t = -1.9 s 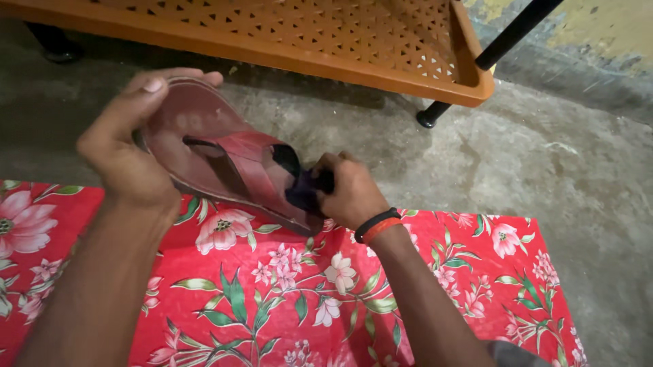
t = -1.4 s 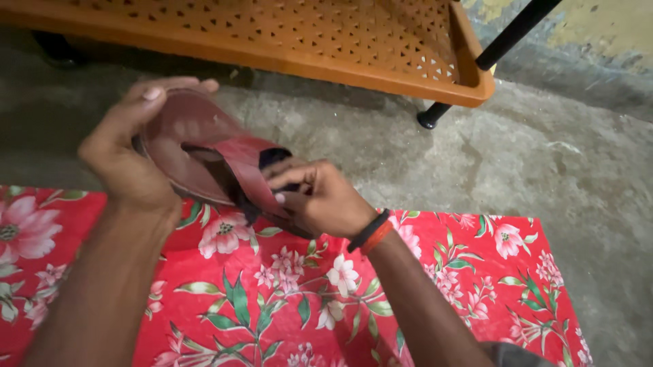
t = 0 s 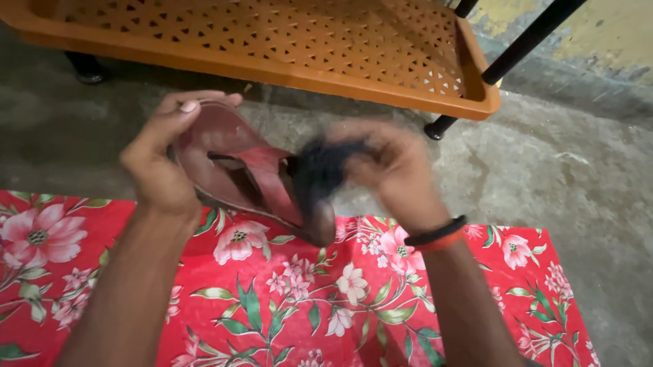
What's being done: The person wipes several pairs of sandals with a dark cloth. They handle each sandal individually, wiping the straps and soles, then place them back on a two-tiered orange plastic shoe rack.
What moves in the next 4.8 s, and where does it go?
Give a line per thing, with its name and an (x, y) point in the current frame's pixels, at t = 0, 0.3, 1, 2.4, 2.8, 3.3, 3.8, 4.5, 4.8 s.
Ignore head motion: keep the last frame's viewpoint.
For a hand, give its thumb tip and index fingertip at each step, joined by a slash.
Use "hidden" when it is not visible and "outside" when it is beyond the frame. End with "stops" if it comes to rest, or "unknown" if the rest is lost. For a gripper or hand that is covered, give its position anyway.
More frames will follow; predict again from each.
maroon sandal: (250, 171) (251, 174) (255, 178) (234, 172) (299, 124) outside outside outside outside
dark cloth: (324, 168) (331, 215) (430, 84) (288, 173) (371, 102) outside outside outside outside
left hand: (184, 113)/(212, 99) (186, 115)/(215, 101) (187, 118)/(215, 105) (179, 118)/(203, 103) (263, 40)/(265, 27) outside outside outside outside
right hand: (364, 169)/(358, 143) (346, 192)/(333, 179) (359, 184)/(346, 166) (281, 232)/(286, 189) (294, 144)/(303, 117) outside outside outside outside

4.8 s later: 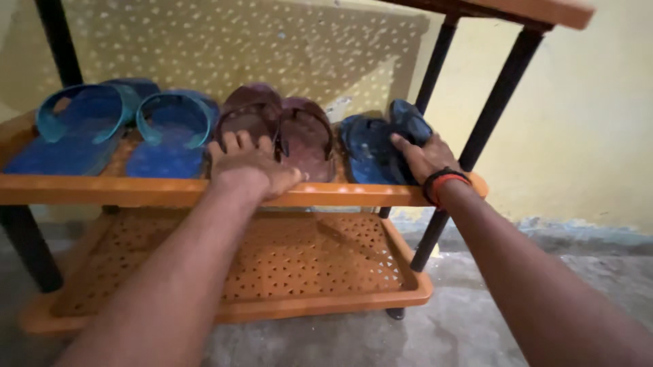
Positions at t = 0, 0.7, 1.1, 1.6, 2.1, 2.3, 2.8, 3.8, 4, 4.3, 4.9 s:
dark cloth: (400, 161) hidden hidden hidden (388, 130) hidden hidden (417, 68) (413, 69) (406, 78) (411, 164)
blue flip-flop with dark straps: (412, 127) (422, 125) (431, 125) (425, 130) (408, 124) (402, 135) (408, 112) (433, 128) (432, 133) (433, 124) (513, 228)
blue flip-flop with dark straps: (368, 149) (368, 149) (368, 149) (368, 149) (368, 149) (368, 149) (368, 149) (364, 97) (361, 100) (366, 96) (300, 171)
left hand: (301, 173)/(259, 136) (300, 174)/(263, 139) (301, 171)/(263, 138) (301, 173)/(263, 137) (298, 174)/(261, 138) (301, 174)/(263, 134) (299, 179)/(263, 142) (359, 139)/(338, 135) (361, 111)/(350, 111) (359, 113)/(352, 116) (319, 204)/(305, 187)
right hand: (387, 140)/(421, 140) (396, 137)/(404, 128) (390, 138)/(401, 124) (392, 140)/(399, 125) (383, 140)/(397, 124) (377, 138)/(402, 127) (385, 113)/(396, 111) (400, 73)/(414, 94) (398, 73)/(415, 95) (386, 103)/(404, 96) (414, 193)/(423, 164)

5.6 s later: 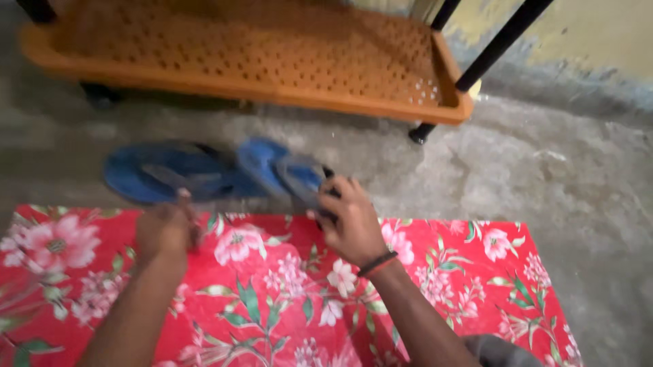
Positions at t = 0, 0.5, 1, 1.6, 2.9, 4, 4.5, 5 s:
dark cloth: (326, 204) (299, 220) (331, 164) (299, 185) (292, 175) (320, 131) (280, 177) (282, 172)
blue flip-flop with dark straps: (288, 175) (249, 179) (247, 179) (247, 171) (234, 169) (238, 173) (234, 170) (239, 168)
left hand: (181, 190)/(189, 204) (194, 132)/(237, 134) (175, 118)/(227, 121) (188, 132)/(230, 116) (169, 131)/(209, 114) (174, 131)/(210, 113) (173, 127)/(211, 109) (186, 132)/(218, 110)
right hand: (311, 215)/(315, 204) (283, 221)/(282, 195) (333, 157)/(332, 153) (296, 200)/(295, 176) (307, 188)/(293, 167) (335, 159)/(332, 137) (295, 193)/(282, 174) (281, 195)/(271, 181)

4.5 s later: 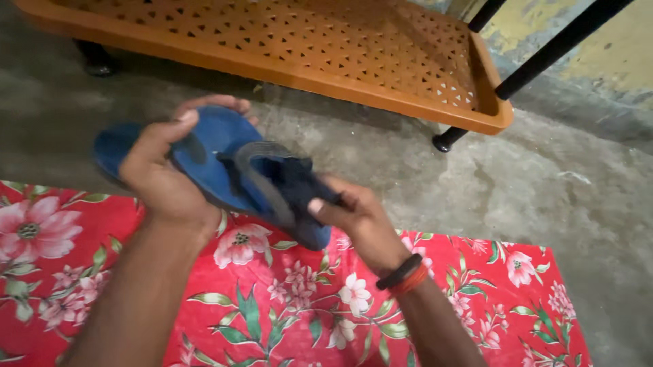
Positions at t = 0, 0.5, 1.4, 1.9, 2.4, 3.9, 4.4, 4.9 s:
dark cloth: (299, 186) (302, 180) (253, 183) (307, 213) (289, 158) (334, 239) (348, 229) (325, 207)
blue flip-flop with dark straps: (248, 173) (255, 172) (226, 160) (243, 170) (237, 157) (255, 177) stops
left hand: (180, 116)/(227, 99) (196, 124)/(236, 101) (212, 124)/(250, 103) (201, 128)/(238, 105) (221, 132)/(262, 106) (197, 124)/(239, 97) (196, 123)/(234, 103) (200, 124)/(236, 105)
right hand: (316, 205)/(301, 182) (299, 207)/(288, 189) (286, 220)/(263, 190) (338, 224)/(320, 208) (271, 227)/(291, 173) (350, 235)/(340, 218) (356, 221)/(344, 204) (339, 219)/(333, 199)

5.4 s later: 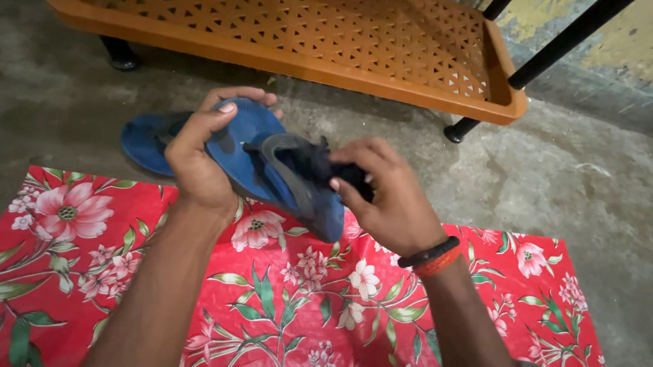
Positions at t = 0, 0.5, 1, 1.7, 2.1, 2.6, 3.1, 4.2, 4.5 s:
dark cloth: (329, 170) (318, 173) (312, 190) (366, 138) (309, 166) (303, 204) (310, 214) (325, 168) (317, 166)
blue flip-flop with dark straps: (273, 168) (273, 167) (277, 163) (288, 170) (290, 118) (278, 150) (275, 155) (281, 163) (279, 162)
left hand: (223, 112)/(256, 93) (234, 116)/(267, 93) (237, 120)/(273, 94) (254, 120)/(291, 96) (260, 100)/(301, 104) (240, 97)/(279, 95) (233, 96)/(273, 94) (245, 115)/(277, 95) (242, 116)/(271, 94)
right hand: (335, 187)/(334, 164) (318, 190)/(318, 162) (322, 214)/(310, 206) (375, 163)/(375, 140) (314, 202)/(304, 175) (333, 220)/(310, 212) (347, 224)/(329, 220) (365, 195)/(336, 179) (334, 181)/(321, 176)

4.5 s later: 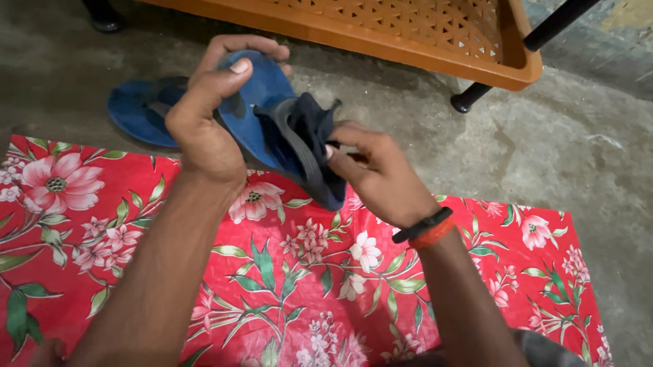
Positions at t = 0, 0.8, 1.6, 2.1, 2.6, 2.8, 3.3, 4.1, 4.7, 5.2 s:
dark cloth: (314, 133) (339, 181) (333, 180) (352, 203) (338, 173) (344, 190) (350, 178) (415, 111) outside outside
blue flip-flop with dark straps: (273, 124) (277, 127) (271, 129) (279, 132) (270, 127) (274, 130) (275, 131) (353, 110) (590, 19) outside
left hand: (230, 69)/(263, 46) (227, 69)/(260, 47) (226, 71)/(257, 50) (223, 72)/(255, 48) (226, 72)/(257, 49) (224, 73)/(256, 49) (233, 72)/(268, 48) outside outside outside
right hand: (333, 148)/(319, 143) (328, 186)/(342, 161) (332, 177)/(326, 162) (367, 197)/(356, 191) (332, 176)/(342, 156) (334, 193)/(341, 181) (365, 174)/(354, 156) (398, 111)/(398, 93) outside outside

